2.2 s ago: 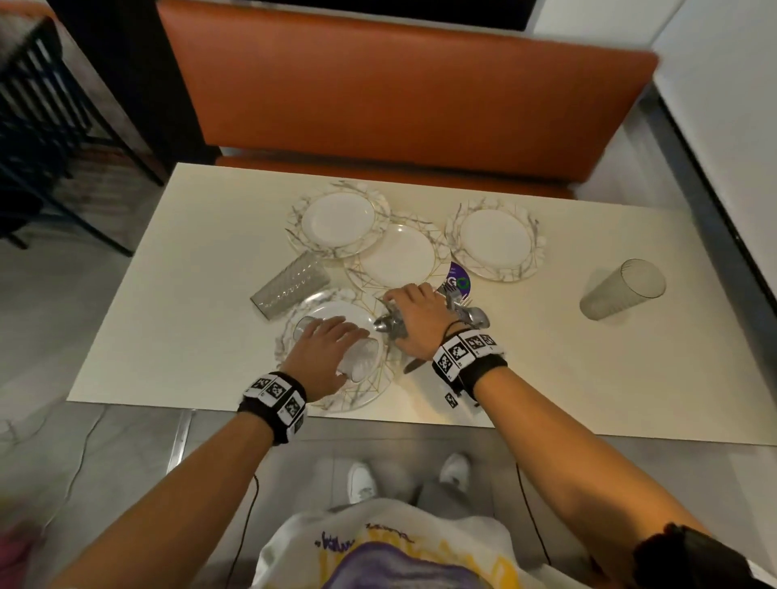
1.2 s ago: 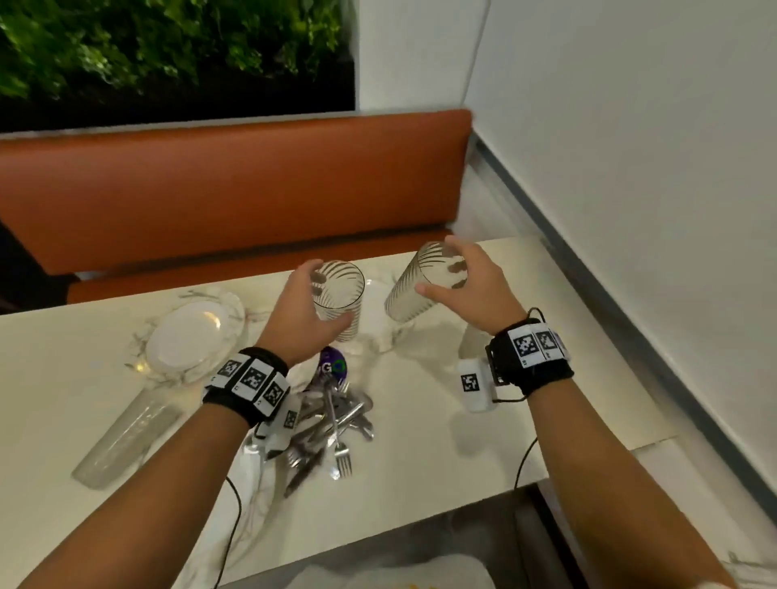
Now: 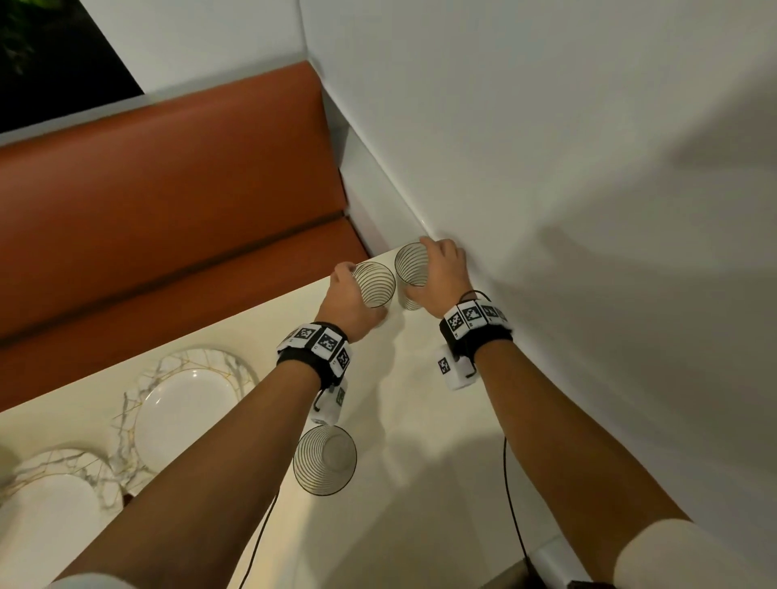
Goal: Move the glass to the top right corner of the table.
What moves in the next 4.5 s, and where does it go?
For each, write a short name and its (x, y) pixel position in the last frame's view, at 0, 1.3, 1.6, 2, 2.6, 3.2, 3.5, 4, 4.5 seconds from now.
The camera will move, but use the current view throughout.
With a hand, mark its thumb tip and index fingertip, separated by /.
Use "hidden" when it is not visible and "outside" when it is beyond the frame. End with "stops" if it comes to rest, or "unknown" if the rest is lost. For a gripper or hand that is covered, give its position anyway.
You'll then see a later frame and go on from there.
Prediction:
ribbed clear glass: (325, 459) (301, 465) (70, 585) outside (203, 493) (417, 363) (433, 344) (445, 329) (446, 320)
ribbed clear glass: outside outside outside outside (59, 535) (352, 377) (370, 367) (382, 351) (386, 349)
left hand: (386, 311)/(353, 269) (59, 573)/(73, 551) outside outside (89, 547)/(53, 470) (365, 405)/(334, 347) (391, 394)/(350, 335) (405, 354)/(361, 339) (414, 352)/(358, 329)
right hand: (398, 286)/(422, 243) (277, 493)/(288, 438) outside/(49, 547) outside (165, 528)/(202, 449) (390, 373)/(430, 330) (407, 342)/(455, 308) (422, 334)/(468, 313) (428, 324)/(480, 298)

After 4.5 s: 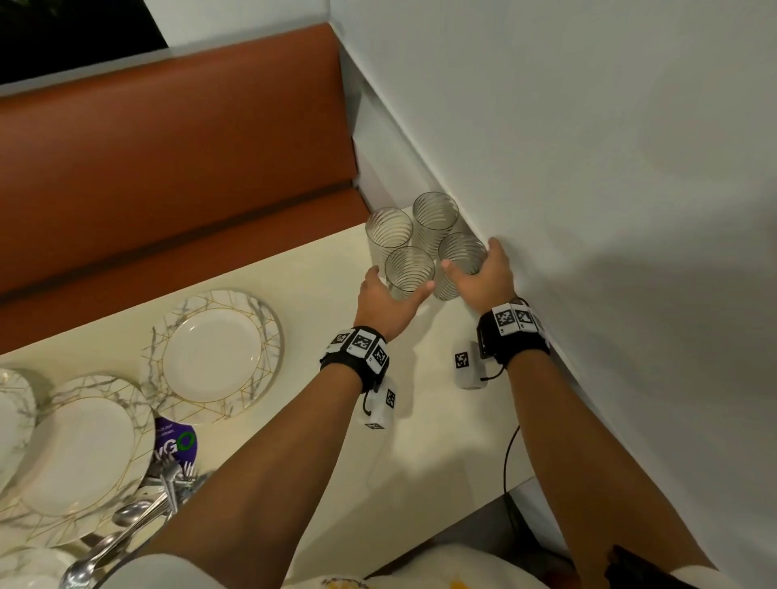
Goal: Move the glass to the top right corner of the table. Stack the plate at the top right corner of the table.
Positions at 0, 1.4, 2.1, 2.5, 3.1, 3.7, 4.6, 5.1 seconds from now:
ribbed clear glass: (409, 272) (426, 278) stops
white marble-rimmed plate: (8, 427) (10, 424) outside outside outside outside hidden hidden
white marble-rimmed plate: (30, 571) (30, 571) (30, 571) (30, 571) outside outside outside outside
left hand: (432, 282)/(377, 267) outside outside outside outside outside outside outside
right hand: (443, 262)/(491, 242) outside/(35, 447) outside outside outside outside outside/(4, 441) outside

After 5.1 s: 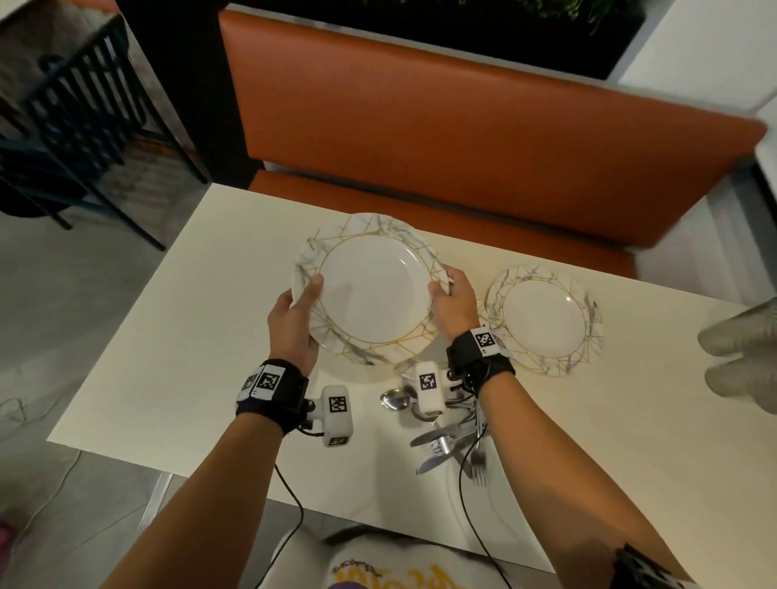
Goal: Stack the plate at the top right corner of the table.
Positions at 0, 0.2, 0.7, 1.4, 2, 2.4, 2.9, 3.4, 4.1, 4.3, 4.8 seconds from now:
white marble-rimmed plate: (373, 289) (371, 286) (342, 273) (320, 264) (354, 282) (367, 299) hidden hidden hidden hidden hidden
white marble-rimmed plate: (428, 318) (428, 318) (431, 318) (454, 271) (499, 274) (458, 287) (447, 311) (529, 282) (538, 279) (539, 281) (572, 320)
white marble-rimmed plate: (543, 318) (543, 318) (543, 318) (543, 318) (543, 318) (543, 318) (543, 318) (543, 318) (561, 320) (624, 307) (587, 321)
left hand: (325, 281)/(314, 286) (324, 282)/(299, 280) (305, 268)/(279, 269) (280, 263)/(274, 263) (309, 268)/(297, 268) (313, 276)/(320, 278) (361, 281)/(370, 288) (468, 273)/(430, 257) (476, 272)/(437, 258) (477, 273)/(439, 256) (512, 298)/(477, 283)
right hand: (430, 280)/(439, 267) (430, 280)/(440, 265) (462, 287)/(468, 274) (489, 246)/(485, 233) (557, 256)/(554, 238) (514, 278)/(513, 261) (498, 315)/(507, 295) (580, 283)/(571, 281) (621, 327)/(613, 328) (703, 298)/(691, 291) (660, 308)/(645, 297)

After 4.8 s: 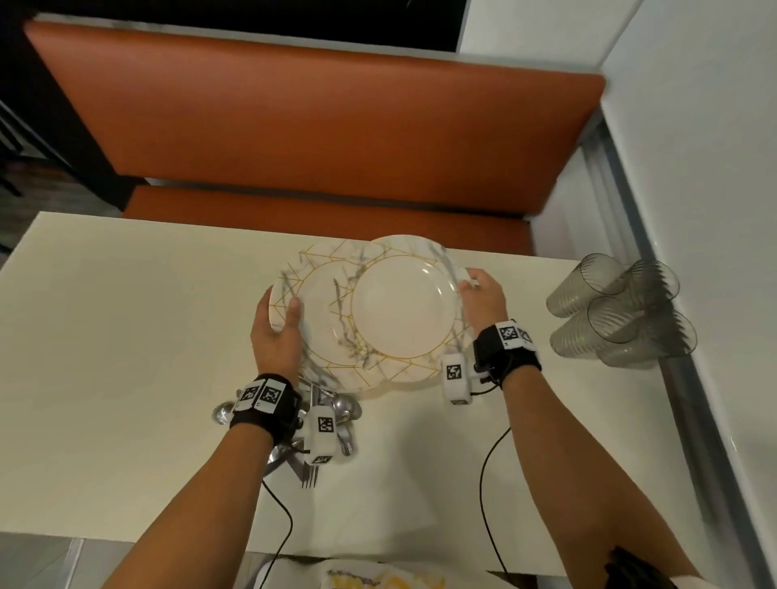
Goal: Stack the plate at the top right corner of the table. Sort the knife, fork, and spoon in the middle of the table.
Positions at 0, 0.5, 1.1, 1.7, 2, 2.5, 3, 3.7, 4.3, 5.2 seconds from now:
white marble-rimmed plate: (404, 306) (382, 353) (468, 430) (526, 422) (557, 423) (578, 429) (594, 431) (576, 438) stops
left hand: (297, 297)/(272, 286) (333, 320)/(316, 302) (443, 392)/(423, 360) (504, 389)/(480, 359) (507, 395)/(501, 370) (522, 397)/(518, 375) (504, 384)/(503, 383) (292, 413)/(291, 407) (263, 428)/(265, 436) (201, 356)/(207, 358)
right hand: (464, 283)/(458, 273) (454, 339)/(458, 324) (514, 456)/(548, 447) (575, 450)/(601, 440) (607, 452)/(630, 438) (621, 461)/(652, 450) (621, 456)/(649, 439) (342, 406)/(336, 401) (305, 424)/(313, 410) (267, 381)/(266, 376)

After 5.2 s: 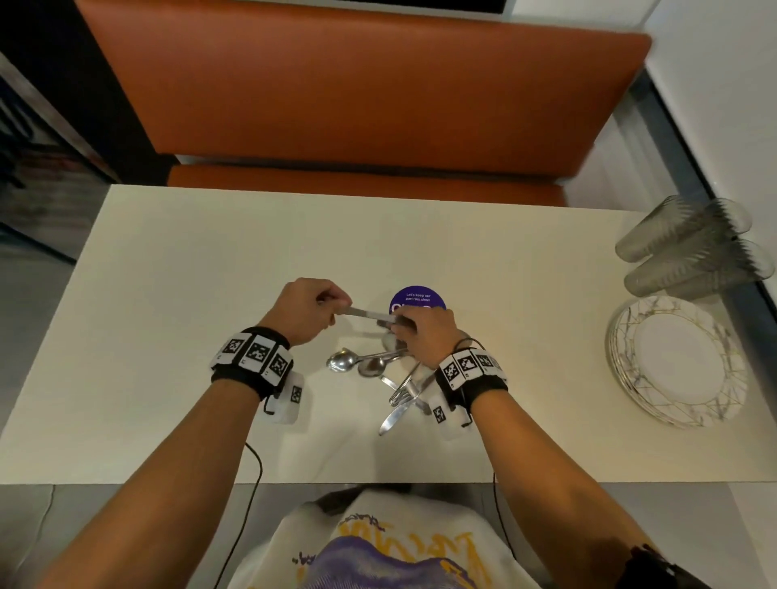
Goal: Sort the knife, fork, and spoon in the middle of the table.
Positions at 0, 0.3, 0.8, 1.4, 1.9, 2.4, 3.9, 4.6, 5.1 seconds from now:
silver table knife: (368, 315) (365, 303) (348, 313) (358, 364) (344, 390) (332, 419) (384, 352) (340, 368) (318, 383)
silver table knife: (406, 404) (406, 404) (406, 404) (406, 404) (408, 404) (402, 401) (379, 344) (335, 363) (316, 379)
left hand: (340, 302)/(346, 303) (344, 287)/(341, 294) (346, 303)/(357, 300) (365, 353)/(375, 362) (348, 391)/(359, 378) (330, 421)/(344, 403) (377, 345)/(392, 332) (344, 383)/(363, 383) (324, 391)/(340, 395)
right hand: (396, 325)/(390, 322) (391, 318)/(384, 308) (391, 347)/(380, 338) (421, 379)/(417, 371) (422, 386)/(419, 385) (414, 395)/(412, 391) (385, 314)/(383, 311) (360, 325)/(350, 320) (373, 345)/(370, 339)

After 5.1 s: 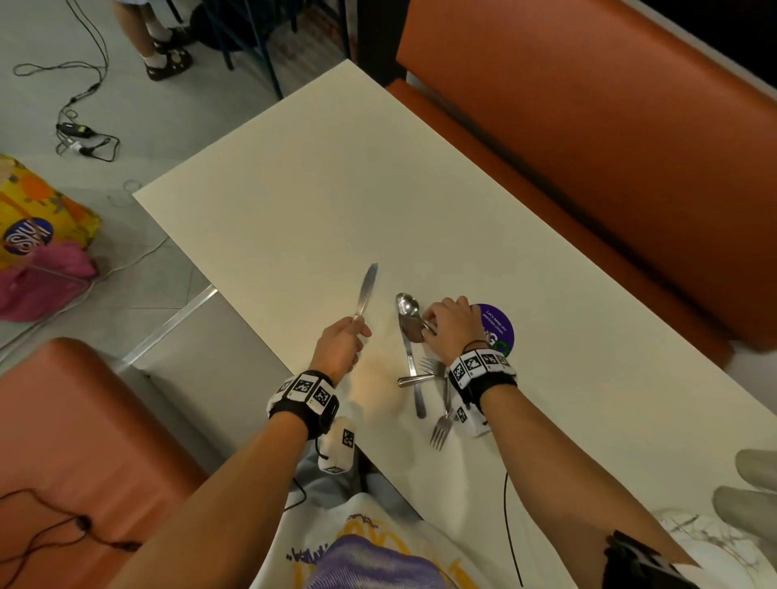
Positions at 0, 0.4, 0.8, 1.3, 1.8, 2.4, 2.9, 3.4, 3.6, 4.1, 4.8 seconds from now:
silver table knife: (361, 312) (363, 309) (359, 314) (352, 313) (366, 299) (444, 319) (458, 335) (452, 328) (446, 336) (457, 355) (479, 352)
silver table knife: (362, 310) (364, 307) (361, 311) (354, 311) (367, 297) (445, 316) (459, 332) (453, 325) (446, 333) (457, 351) (479, 349)
silver table knife: (410, 362) (410, 362) (404, 348) (398, 344) (427, 291) (438, 309) (445, 323) (438, 314) (431, 322) (440, 335) (459, 327)
silver spoon: (425, 323) (437, 310) (432, 323) stops
silver fork: hidden hidden hidden hidden hidden hidden hidden (475, 388) (475, 388) (483, 391) (540, 394)
left hand: (360, 322)/(368, 335) (363, 316)/(372, 330) (361, 328)/(370, 331) (350, 330)/(364, 333) (357, 307)/(370, 319) (432, 327)/(446, 339) (448, 336)/(463, 353) (440, 335)/(446, 355) (436, 349)/(438, 364) (448, 365)/(449, 381) (471, 361)/(474, 379)
right hand: (424, 324)/(427, 318) (427, 318)/(431, 311) (401, 345)/(404, 338) (395, 346)/(402, 328) (436, 281)/(435, 280) (477, 293)/(475, 289) (502, 299)/(493, 280) (526, 315)/(516, 301) (500, 376)/(500, 376) (492, 403)/(494, 417) (571, 419)/(561, 407)

